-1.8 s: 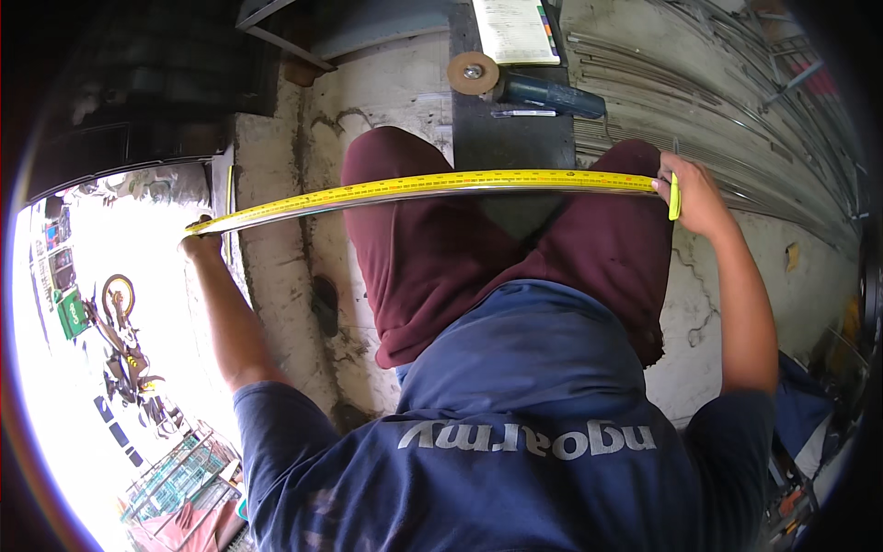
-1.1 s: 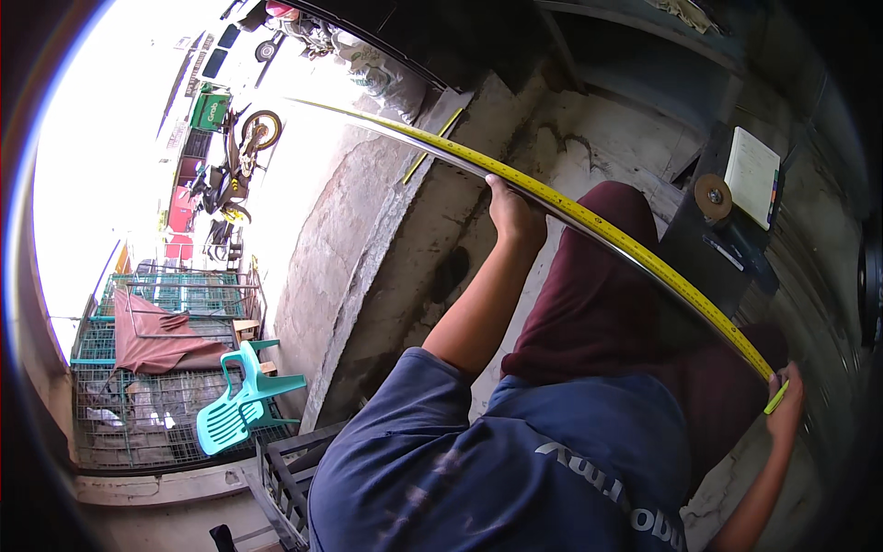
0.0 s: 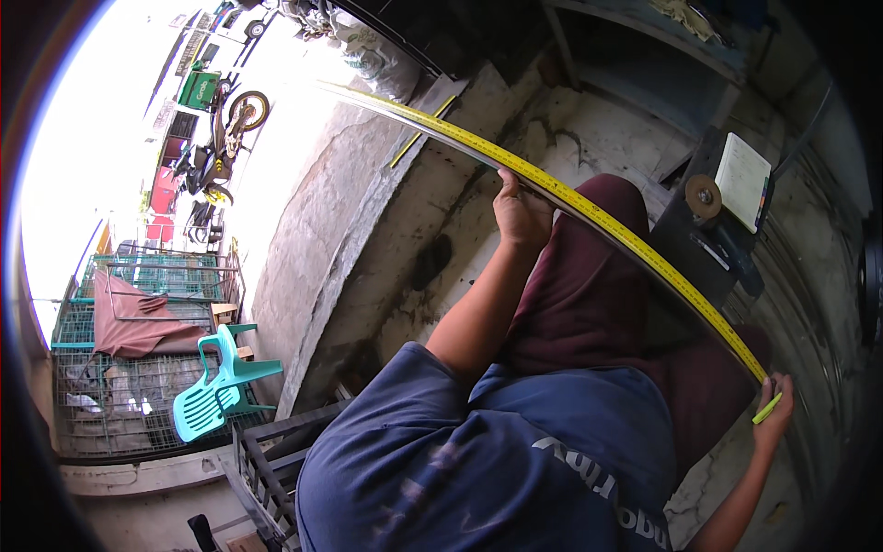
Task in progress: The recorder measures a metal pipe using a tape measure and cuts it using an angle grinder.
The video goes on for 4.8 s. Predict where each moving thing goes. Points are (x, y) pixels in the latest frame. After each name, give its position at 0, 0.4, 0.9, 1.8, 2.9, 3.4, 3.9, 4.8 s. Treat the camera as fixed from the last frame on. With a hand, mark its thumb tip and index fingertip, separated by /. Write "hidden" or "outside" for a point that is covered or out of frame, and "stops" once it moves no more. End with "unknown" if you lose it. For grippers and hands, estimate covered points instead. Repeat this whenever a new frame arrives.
yellow tape measure: (586, 208) (576, 206) (576, 201) (663, 276) (625, 238) (630, 249) (609, 226) (561, 198)
long shiny metal pipe: (596, 230) (593, 223) (580, 213) (678, 303) (644, 270) (648, 281) (619, 249) (585, 225)
neon yellow pen: (767, 407) (762, 410) (764, 407) (762, 398) (768, 386) (765, 388) (766, 419) (764, 398)
left hand: (495, 168)/(522, 164) (502, 167)/(530, 167) (501, 167)/(531, 166) (482, 141)/(502, 144) (353, 88)/(366, 88) (358, 92)/(369, 92) (430, 116)/(449, 113) (442, 139)/(469, 139)

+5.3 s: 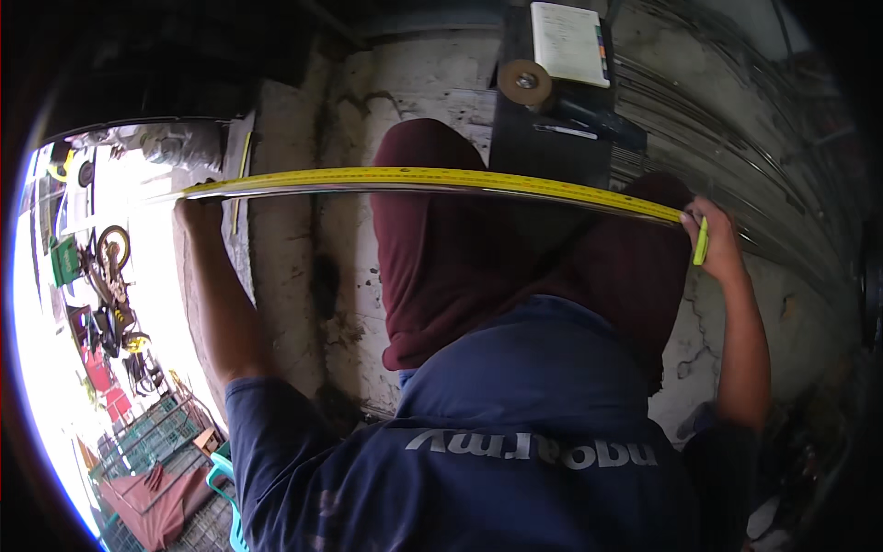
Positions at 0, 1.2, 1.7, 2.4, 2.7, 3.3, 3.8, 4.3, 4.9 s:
yellow tape measure: (435, 177) (467, 186) (460, 184) (460, 185) (493, 189) (471, 175) (477, 182) (461, 190) (423, 196)
long shiny metal pipe: (469, 192) (505, 202) (492, 200) (492, 200) (528, 206) (503, 193) (510, 198) (513, 205) (481, 206)
neon yellow pen: (702, 239) (693, 247) (694, 253) (699, 255) (690, 245) (684, 237) (685, 242) (684, 237) (629, 501)
left hand: (185, 192)/(192, 185) (177, 185)/(185, 181) (179, 188)/(193, 178) (285, 176)/(280, 176) (277, 180)/(275, 180) (303, 168)/(299, 171) (315, 174)/(308, 174) (319, 185)/(313, 184) (324, 195)/(321, 202)
right hand: (681, 211)/(690, 213) (679, 222)/(690, 228) (682, 225)/(688, 225) (685, 224)/(689, 222) (678, 223)/(684, 222) (680, 214)/(688, 218) (682, 216)/(691, 223) (676, 225)/(691, 210) (575, 497)/(659, 416)

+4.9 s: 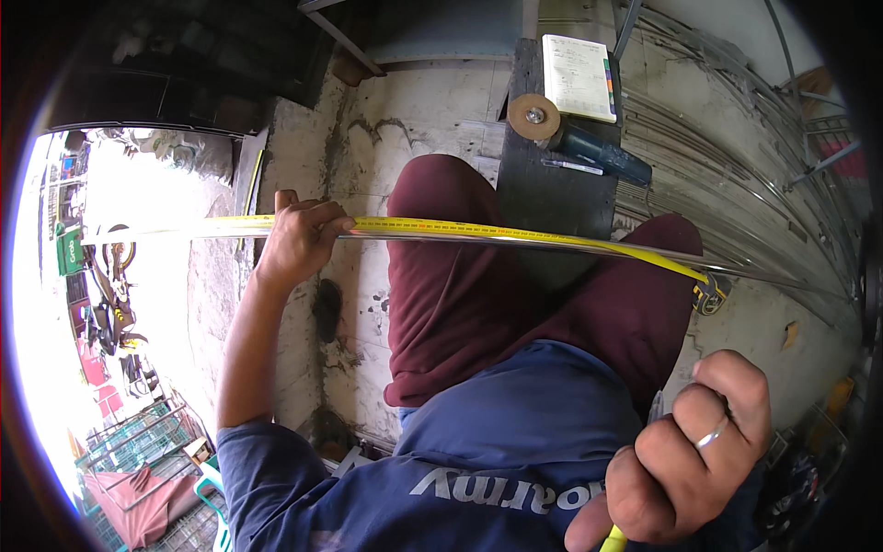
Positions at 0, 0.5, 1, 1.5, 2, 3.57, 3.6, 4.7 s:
yellow tape measure: (441, 228) (439, 217) (447, 219) (448, 220) (451, 219) (520, 220) (524, 219) (476, 219)
long shiny metal pipe: (497, 241) (485, 230) (494, 231) (489, 230) (485, 228) (569, 219) (573, 219) (521, 236)
neon yellow pen: (615, 538) (643, 508) (716, 234) (722, 449) (755, 379) hidden hidden (727, 260)
right hand: (561, 531)/(653, 457) (641, 390)/(704, 378) (714, 331)/(697, 219) (680, 490)/(689, 478) (655, 510)/(644, 532) (765, 209)/(759, 218) (762, 200)/(757, 211) (709, 251)/(716, 251)

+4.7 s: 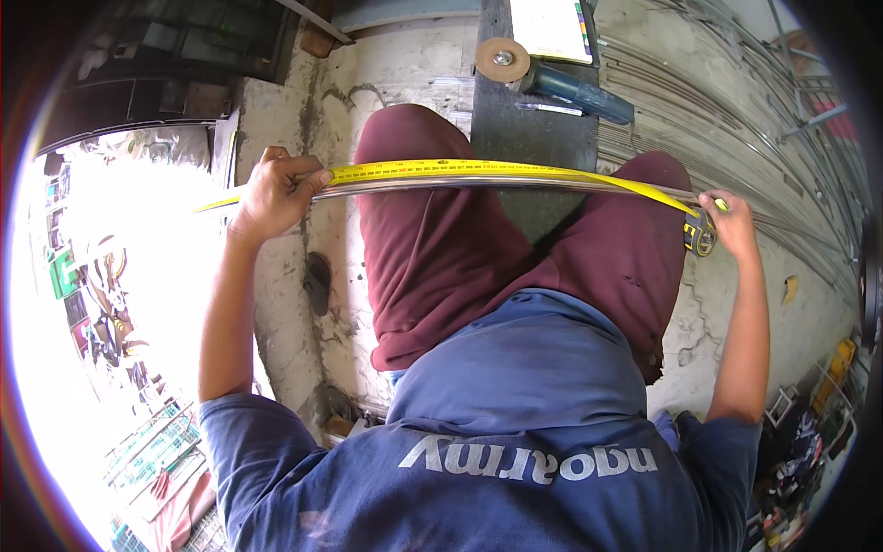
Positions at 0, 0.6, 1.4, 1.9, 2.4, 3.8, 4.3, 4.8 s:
yellow tape measure: (448, 168) (462, 173) (468, 183) (462, 179) (452, 179) (477, 178) (479, 174) (490, 177)
long shiny metal pipe: (497, 182) (510, 189) (516, 197) (502, 194) (495, 193) (515, 192) stops
neon yellow pen: (720, 204) (725, 214) (563, 71) (579, 74) stops
white marker pen: (550, 108) (550, 108) (550, 108) (526, 112) (615, 273) (596, 200) (606, 195) (605, 198)
left hand: (324, 171)/(317, 174) (349, 173)/(348, 173) (350, 176)/(351, 173) (353, 175)/(355, 172) (359, 176)/(360, 173) (357, 173)/(353, 168) (358, 175)/(357, 166) (419, 176)/(419, 165)
right hand: (701, 194)/(708, 195) (702, 207)/(708, 209) (587, 74)/(574, 68) (546, 123)/(549, 127) (633, 241)/(615, 209) (583, 206)/(590, 189) (587, 187)/(596, 184) (593, 190)/(595, 187)

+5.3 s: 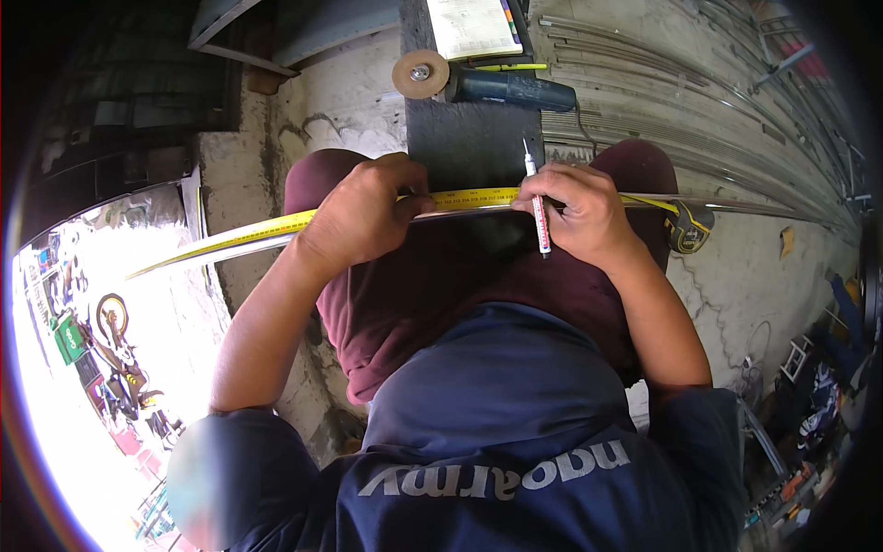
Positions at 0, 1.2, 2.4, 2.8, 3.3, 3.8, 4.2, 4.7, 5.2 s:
white marker pen: (538, 207) (544, 253) stops
right hand: (527, 200)/(530, 193) (503, 228)/(518, 225) (499, 231)/(519, 228) (499, 228)/(519, 226) (502, 233)/(522, 228) (501, 235)/(522, 231) (498, 226)/(517, 223) stops

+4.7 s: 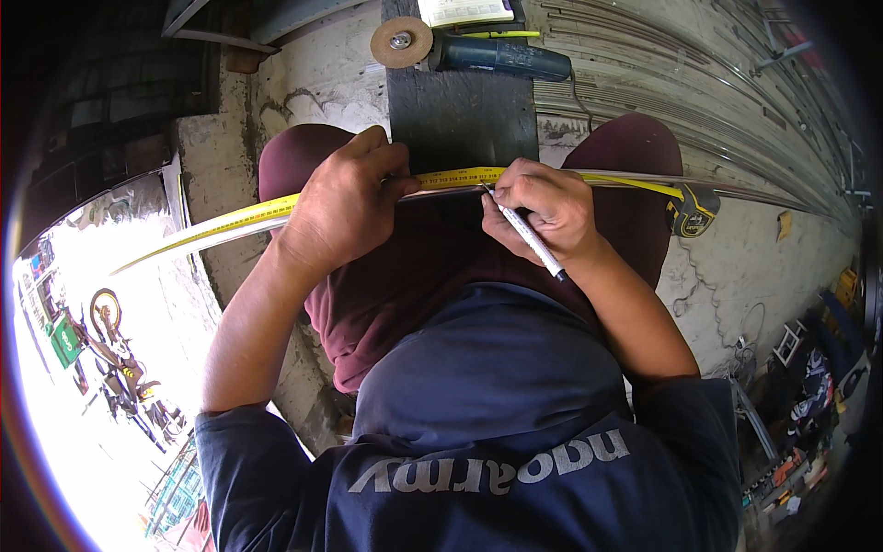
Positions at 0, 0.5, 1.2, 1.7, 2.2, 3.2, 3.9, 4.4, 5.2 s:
yellow tape measure: (447, 178) (448, 178) (448, 179) (447, 178) (447, 179) (452, 175) (296, 167) (377, 130) (309, 105)
long shiny metal pipe: (464, 190) (464, 189) (464, 189) (465, 189) (465, 189) (471, 186) (384, 187) stops
white marker pen: (527, 235) (532, 234) (537, 236) (538, 236) (537, 236) (592, 250) (738, 210) (715, 130) (536, 21)
right hand: (488, 205)/(510, 201) (487, 201)/(513, 200) (491, 204)/(518, 203) (492, 204)/(521, 205) (491, 205)/(518, 205) (559, 212)/(560, 206) (705, 205)/(737, 170) (661, 138)/(698, 99) (496, 58)/(546, 11)

